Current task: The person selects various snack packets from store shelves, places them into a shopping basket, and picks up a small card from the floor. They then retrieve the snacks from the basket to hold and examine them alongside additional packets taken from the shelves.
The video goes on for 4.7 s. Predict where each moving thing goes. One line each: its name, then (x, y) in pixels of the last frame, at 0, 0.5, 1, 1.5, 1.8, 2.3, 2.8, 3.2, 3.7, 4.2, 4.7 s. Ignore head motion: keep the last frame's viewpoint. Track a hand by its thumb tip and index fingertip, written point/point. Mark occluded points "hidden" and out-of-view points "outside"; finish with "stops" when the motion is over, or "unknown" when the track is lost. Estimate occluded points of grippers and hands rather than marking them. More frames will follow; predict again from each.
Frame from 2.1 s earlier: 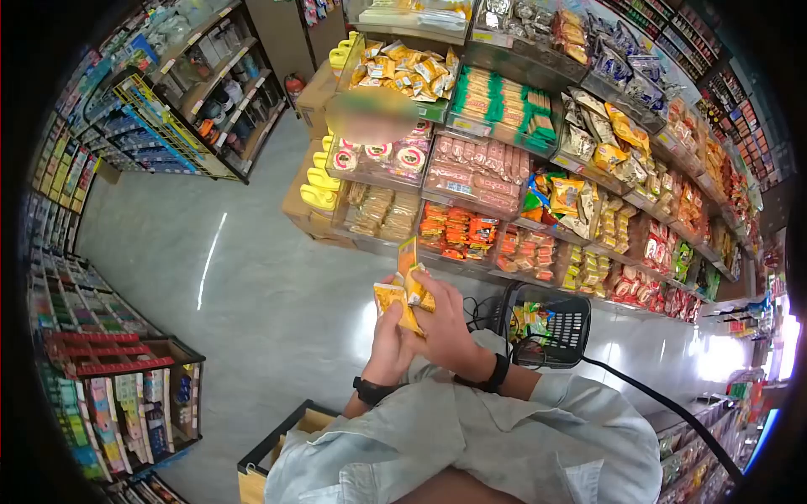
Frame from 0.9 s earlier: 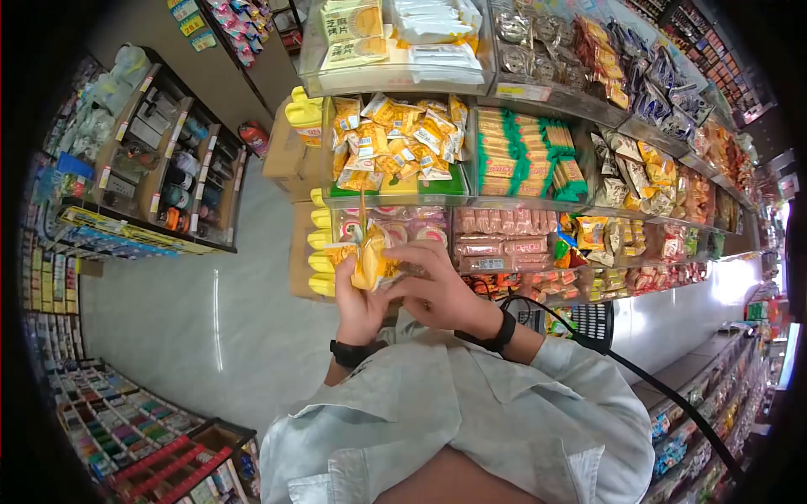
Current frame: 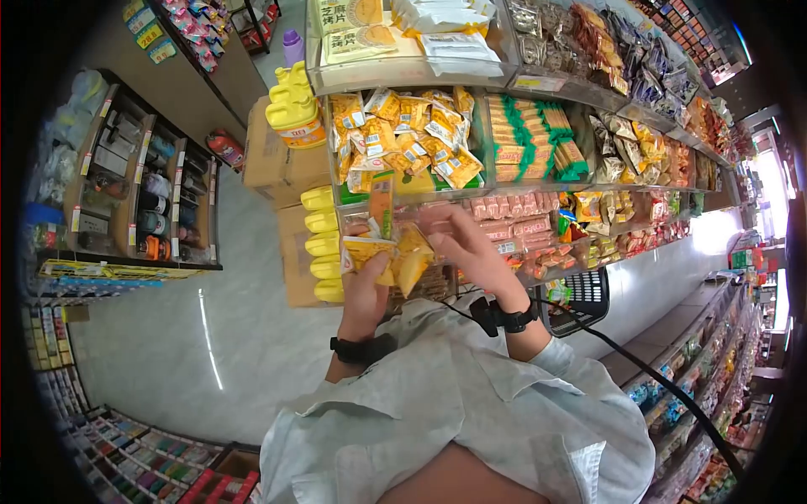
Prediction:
flat orange snack packet with green edges: (381, 205) (469, 215) (509, 209) (543, 197) (534, 200) (477, 244) (457, 232) (469, 183) (477, 152) (457, 170) (451, 211)
bunch of yellow and white snack packets: (390, 258) (445, 272) (473, 277) (479, 266) (453, 257) (397, 262) (404, 233) (382, 197) (374, 174) (377, 179) (393, 218)
left hand: (385, 256)/(368, 226) (468, 268)/(449, 235) (502, 269)/(480, 242) (505, 256)/(484, 232) (472, 246)/(463, 229) (397, 253)/(399, 243) (418, 224)/(396, 204) (393, 182)/(378, 170) (411, 141)/(386, 125) (412, 146)/(391, 133) (425, 204)/(396, 183)
right hand: (434, 239)/(427, 219) (483, 238)/(471, 222) (516, 216)/(507, 209) (539, 204)/(538, 188) (528, 210)/(529, 192) (465, 261)/(465, 238) (443, 245)/(447, 218) (457, 192)/(456, 173) (468, 160)/(469, 129) (453, 180)/(447, 158) (446, 225)/(440, 200)

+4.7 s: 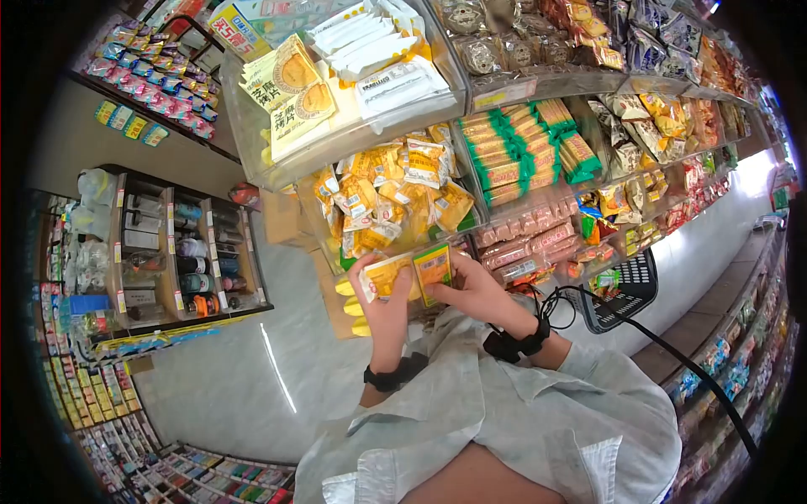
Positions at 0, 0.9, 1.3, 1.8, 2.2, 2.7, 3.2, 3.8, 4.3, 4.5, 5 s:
flat orange snack packet with green edges: (434, 272) (456, 233) (448, 237) (477, 323) (530, 354) (619, 406) (682, 388) (717, 341) (721, 322) (728, 323) (750, 296)
bunch of yellow and white snack packets: (388, 277) (352, 225) (352, 225) hidden hidden hidden hidden hidden hidden hidden hidden
left hand: (404, 272)/(373, 255) (369, 236)/(322, 207) (403, 270)/(389, 248) (479, 346)/(480, 333) (563, 394)/(563, 385) (647, 430)/(651, 424) (710, 402)/(711, 396) unknown
right hand: (430, 289)/(422, 262) (453, 247)/(450, 220) (445, 263)/(437, 240) (479, 353)/(477, 335) (557, 403)/(557, 391) (648, 441)/(647, 436) (703, 403)/(703, 399) (741, 350)/(739, 348) (744, 328)/(742, 326) (747, 321)/(744, 321) (764, 288)/(762, 286)

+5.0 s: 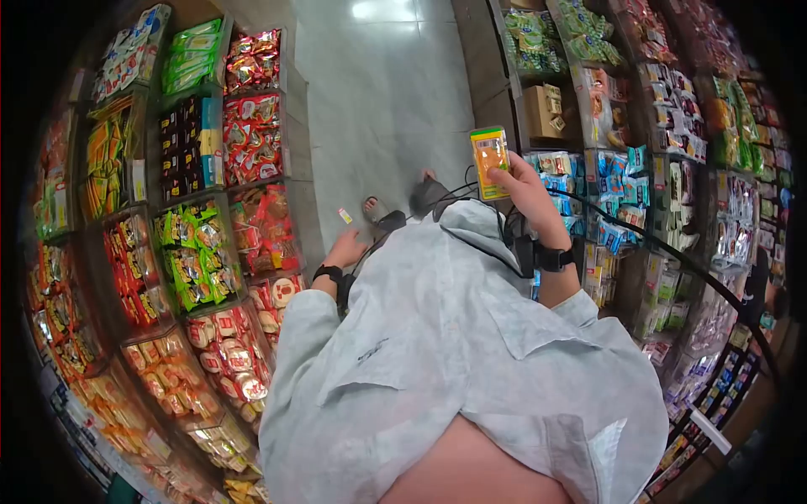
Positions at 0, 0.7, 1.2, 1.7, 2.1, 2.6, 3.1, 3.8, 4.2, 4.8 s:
flat orange snack packet with green edges: (490, 163) (427, 47) (378, 43) (233, 88) (178, 139) (141, 155) (131, 172) (131, 172) (131, 172) hidden
left hand: (367, 244)/(358, 232) (207, 272)/(216, 272) (195, 411)/(201, 403) (256, 198)/(258, 197) (159, 123)/(154, 127) (149, 140)/(144, 152) (177, 165)/(173, 167) (232, 222)/(228, 224) (355, 238)/(349, 241) (450, 284)/(440, 285)
right hand: (491, 171)/(484, 161) (432, 28)/(428, 31) (370, 23)/(369, 28) (199, 82)/(205, 82) (153, 113)/(152, 122) (132, 107)/(131, 116) (127, 157)/(116, 166) (224, 155)/(218, 165) (317, 161)/(309, 173) (393, 225)/(385, 233)

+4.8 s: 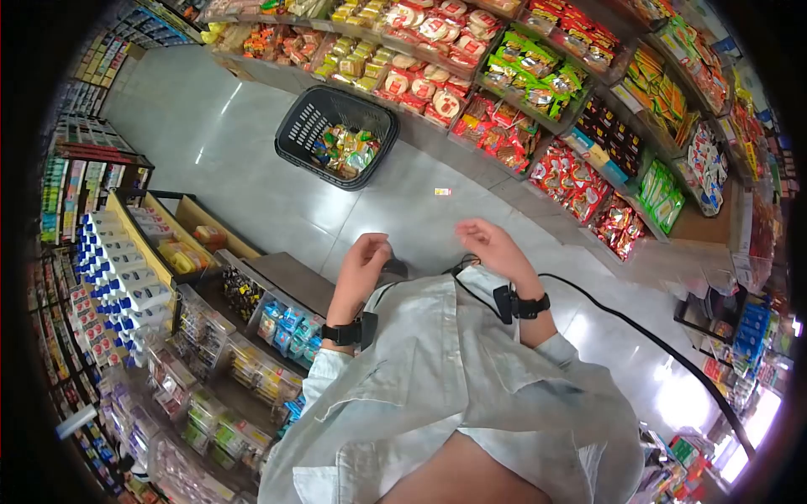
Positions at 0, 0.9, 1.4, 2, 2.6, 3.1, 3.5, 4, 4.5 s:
left hand: (387, 249)/(387, 239) (264, 193)/(267, 191) (257, 131)/(260, 130) (268, 130)/(273, 127) (252, 144)/(254, 143) (278, 139)/(279, 139) (314, 139)/(309, 141) (327, 155)/(322, 149) (329, 156)/(323, 155)
right hand: (465, 239)/(460, 227) (335, 128)/(336, 126) (314, 72)/(317, 73) (319, 125)/(324, 124) (300, 106)/(305, 107) (328, 125)/(330, 133) (336, 135)/(341, 139) (320, 140)/(334, 137) (328, 149)/(327, 157)

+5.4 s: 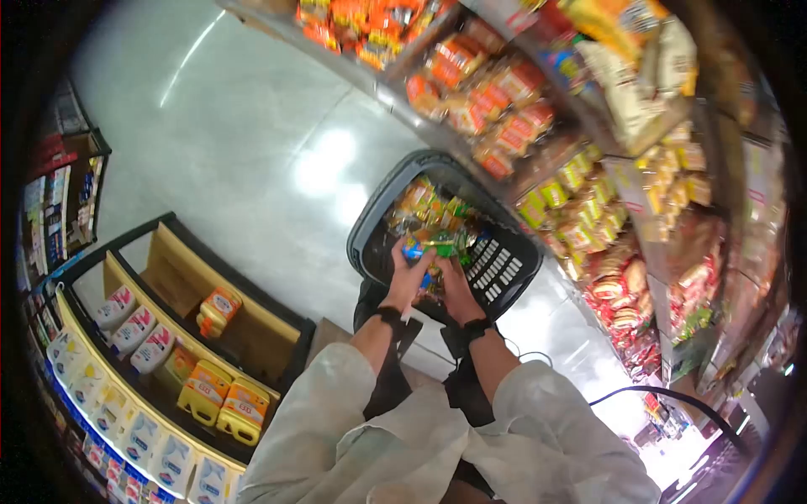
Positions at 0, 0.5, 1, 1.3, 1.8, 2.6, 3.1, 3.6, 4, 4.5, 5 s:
bunch of blue and green snack packets: (425, 251) (415, 387) outside outside outside outside (115, 491) hidden hidden hidden hidden
left hand: (431, 253)/(408, 241) (431, 410)/(370, 326) outside outside outside outside (118, 496)/(98, 460) unknown
right hand: (438, 259)/(432, 252) (414, 433)/(452, 389) outside outside outside outside unknown

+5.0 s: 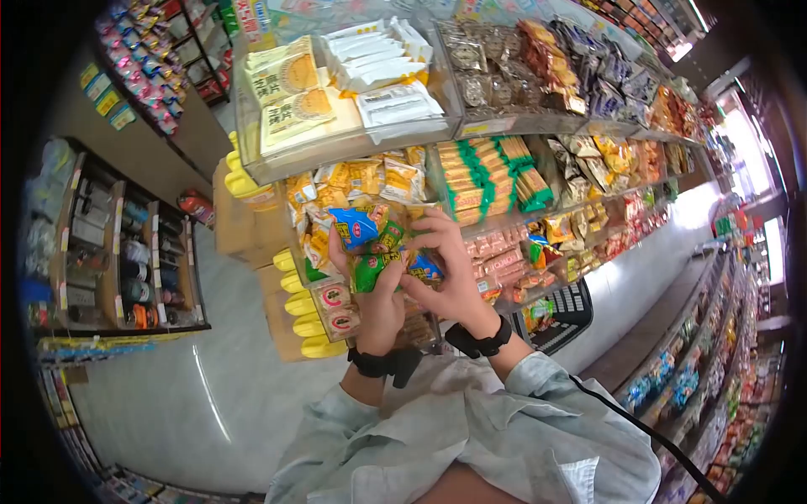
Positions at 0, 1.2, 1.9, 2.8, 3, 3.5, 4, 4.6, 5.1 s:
bunch of blue and green snack packets: (381, 246) (551, 378) (540, 337) (550, 288) (561, 278) (568, 236) (558, 229) (554, 230) (562, 226)
left hand: (395, 261)/(333, 225) (537, 376)/(536, 358) (530, 335)/(538, 317) (545, 285)/(541, 272) (553, 268)/(552, 261) (560, 236)/(556, 233) (562, 232)/(542, 222) (557, 232)/(540, 222) (563, 229)/(538, 220)
right hand: (403, 278)/(411, 245) (560, 402)/(572, 375) (575, 343)/(580, 326) (574, 233)/(565, 232) (586, 251)/(570, 251) (586, 231)/(574, 227) (567, 217)/(562, 206) (563, 220)/(555, 213) (572, 229)/(563, 216)

